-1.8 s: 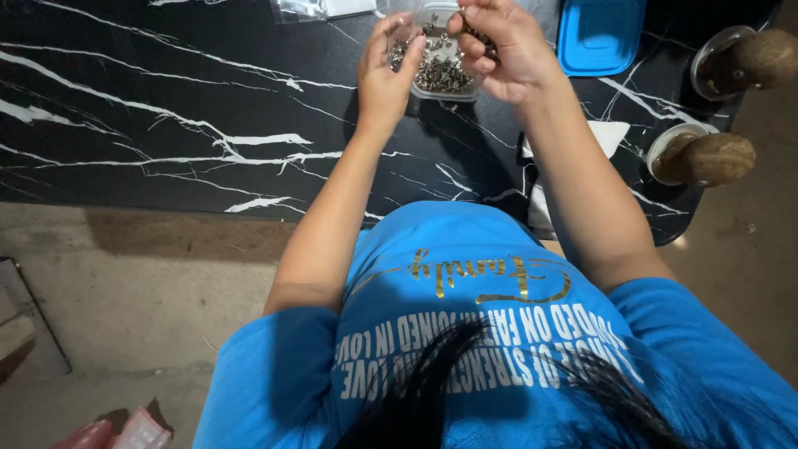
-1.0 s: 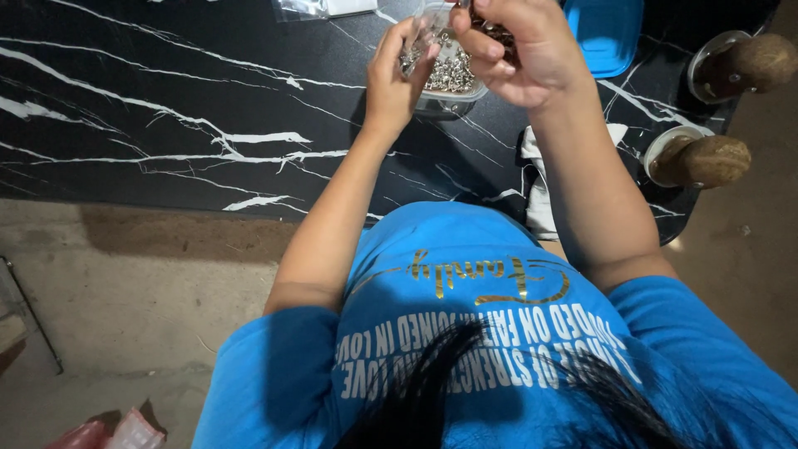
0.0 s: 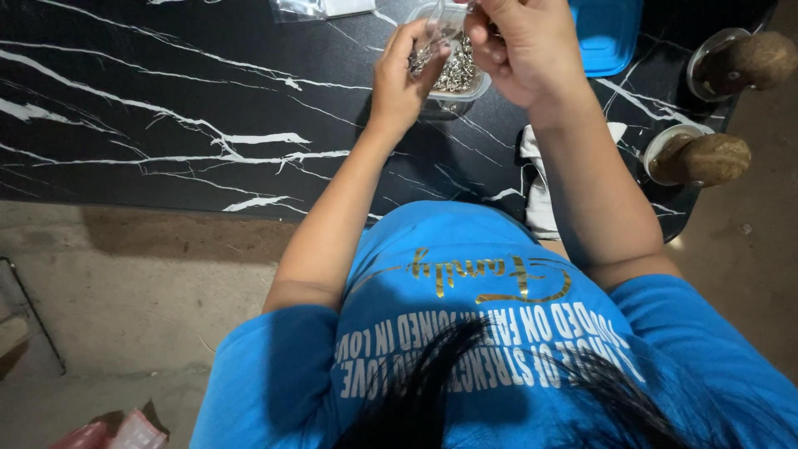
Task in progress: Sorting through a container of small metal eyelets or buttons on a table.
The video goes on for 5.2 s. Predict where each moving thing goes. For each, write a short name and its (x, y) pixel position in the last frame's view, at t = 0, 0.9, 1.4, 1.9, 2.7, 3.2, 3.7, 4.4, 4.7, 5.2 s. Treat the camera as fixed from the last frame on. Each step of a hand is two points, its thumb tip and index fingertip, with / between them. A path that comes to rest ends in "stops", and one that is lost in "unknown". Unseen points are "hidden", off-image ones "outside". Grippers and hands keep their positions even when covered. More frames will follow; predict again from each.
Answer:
handful of small metal eyelets: (493, 30) (517, 29) (494, 27) (512, 31) (522, 35) (517, 29) (520, 41) (518, 14) (522, 17) (528, 21)
right hand: outside/(476, 5) outside/(510, 14) outside/(480, 7) (507, 3)/(497, 12) (515, 7)/(496, 23) outside/(491, 8) (506, 2)/(491, 8) (486, 5)/(480, 17) (493, 4)/(487, 16) (498, 3)/(483, 8)

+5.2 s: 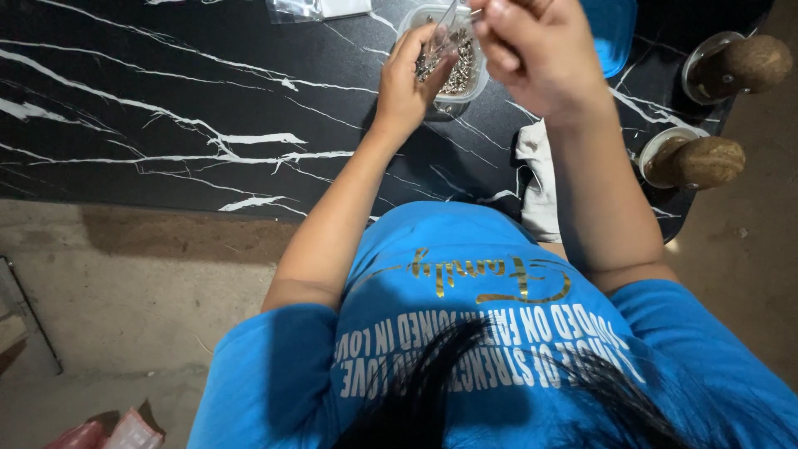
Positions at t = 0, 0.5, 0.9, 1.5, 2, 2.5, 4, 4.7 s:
handful of small metal eyelets: (528, 22) (535, 27) (516, 36) (496, 46) (515, 34) hidden hidden hidden
right hand: (498, 3)/(484, 9) outside/(528, 22) outside/(496, 28) (499, 19)/(472, 2) outside/(506, 11) outside/(480, 23) (461, 30)/(469, 25) outside/(494, 48)

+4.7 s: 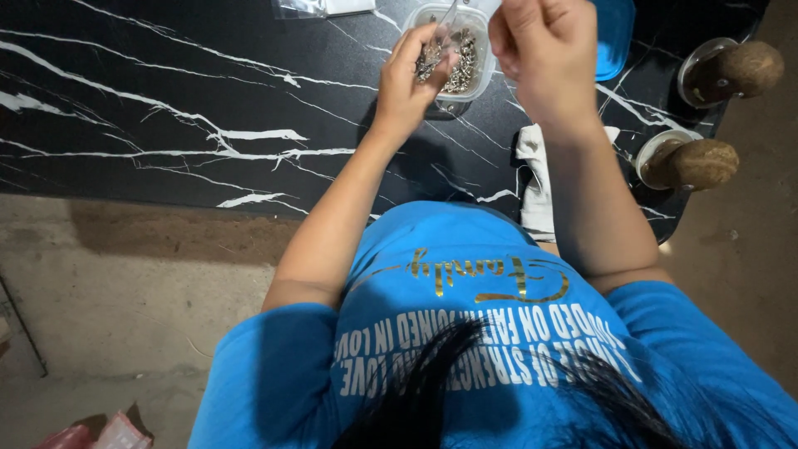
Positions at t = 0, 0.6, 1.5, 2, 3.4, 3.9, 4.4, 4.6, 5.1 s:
handful of small metal eyelets: hidden (543, 34) (540, 51) hidden hidden (515, 37) (527, 22) (545, 25) (529, 56)
right hand: outside/(500, 48) outside (524, 3)/(517, 17) (501, 7)/(497, 36) outside/(502, 25) (518, 4)/outside outside outside/(537, 22) (522, 4)/(502, 35)

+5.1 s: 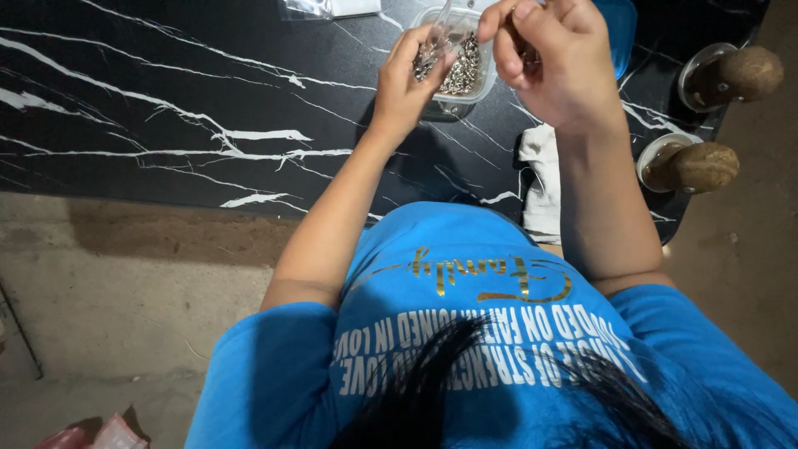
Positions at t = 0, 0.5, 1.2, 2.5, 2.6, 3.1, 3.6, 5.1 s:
handful of small metal eyelets: (530, 55) (524, 26) hidden (519, 38) (521, 37) (537, 47) (530, 40) (534, 35)
right hand: (523, 3)/(502, 34) (491, 19)/(491, 21) outside/(483, 18) (480, 24)/(472, 13) (484, 21)/(473, 11) (526, 18)/outside outside/(521, 15) (539, 20)/outside

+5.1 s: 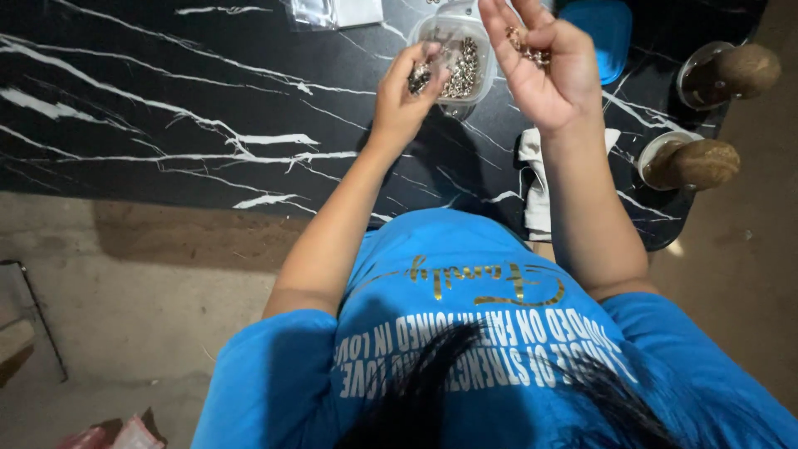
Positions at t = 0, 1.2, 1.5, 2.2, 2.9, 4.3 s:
small clear plastic bag of eyelets: (426, 67) (439, 63) (448, 68) (444, 66) (434, 61) (437, 61)
handful of small metal eyelets: (529, 47) hidden hidden hidden (530, 71) (525, 81)
left hand: (447, 74)/(435, 47) (450, 82)/(443, 51) (457, 89)/(450, 53) (462, 87)/(453, 56) (443, 80)/(440, 46) (455, 79)/(447, 46)
right hand: (532, 33)/outside (519, 28)/(502, 40) (506, 30)/(490, 17) (483, 49)/(474, 17) (535, 41)/outside (534, 42)/(503, 21)

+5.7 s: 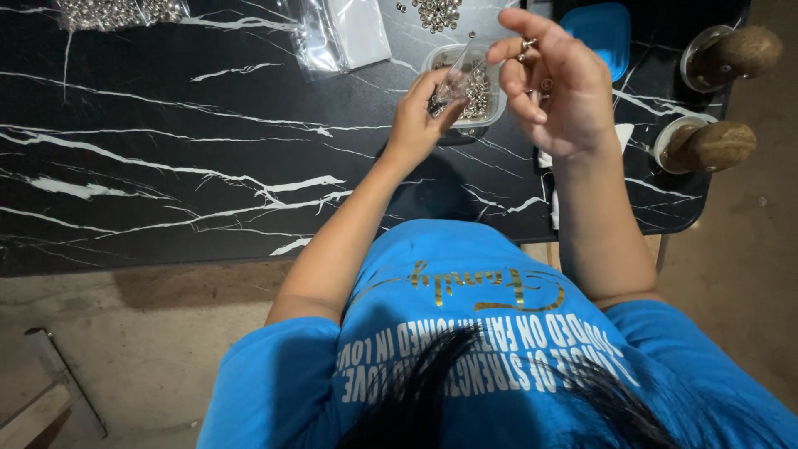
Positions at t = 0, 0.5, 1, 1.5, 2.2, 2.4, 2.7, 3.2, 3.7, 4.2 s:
small clear plastic bag of eyelets: (449, 85) (457, 83) (442, 87) (448, 88) (453, 90) (453, 90) (451, 90) (452, 88) (453, 90) (421, 83)
handful of small metal eyelets: (536, 75) (536, 76) (536, 76) (538, 59) (513, 53) (512, 54) (525, 44) (547, 28) hidden hidden
left hand: (467, 103)/(455, 72) (469, 103)/(462, 75) (461, 100)/(451, 72) (463, 102)/(456, 74) (472, 104)/(463, 78) (472, 105)/(463, 78) (470, 105)/(461, 77) (466, 104)/(458, 74) (471, 105)/(463, 77) (439, 87)/(428, 63)
right hand: (554, 33)/(509, 19) (501, 68)/(486, 35) (556, 72)/(543, 26) (542, 63)/(545, 6) (518, 60)/(504, 16) (516, 57)/(506, 21) (539, 36)/(536, 0) (556, 33)/outside (502, 58)/(521, 1) (504, 69)/(491, 34)

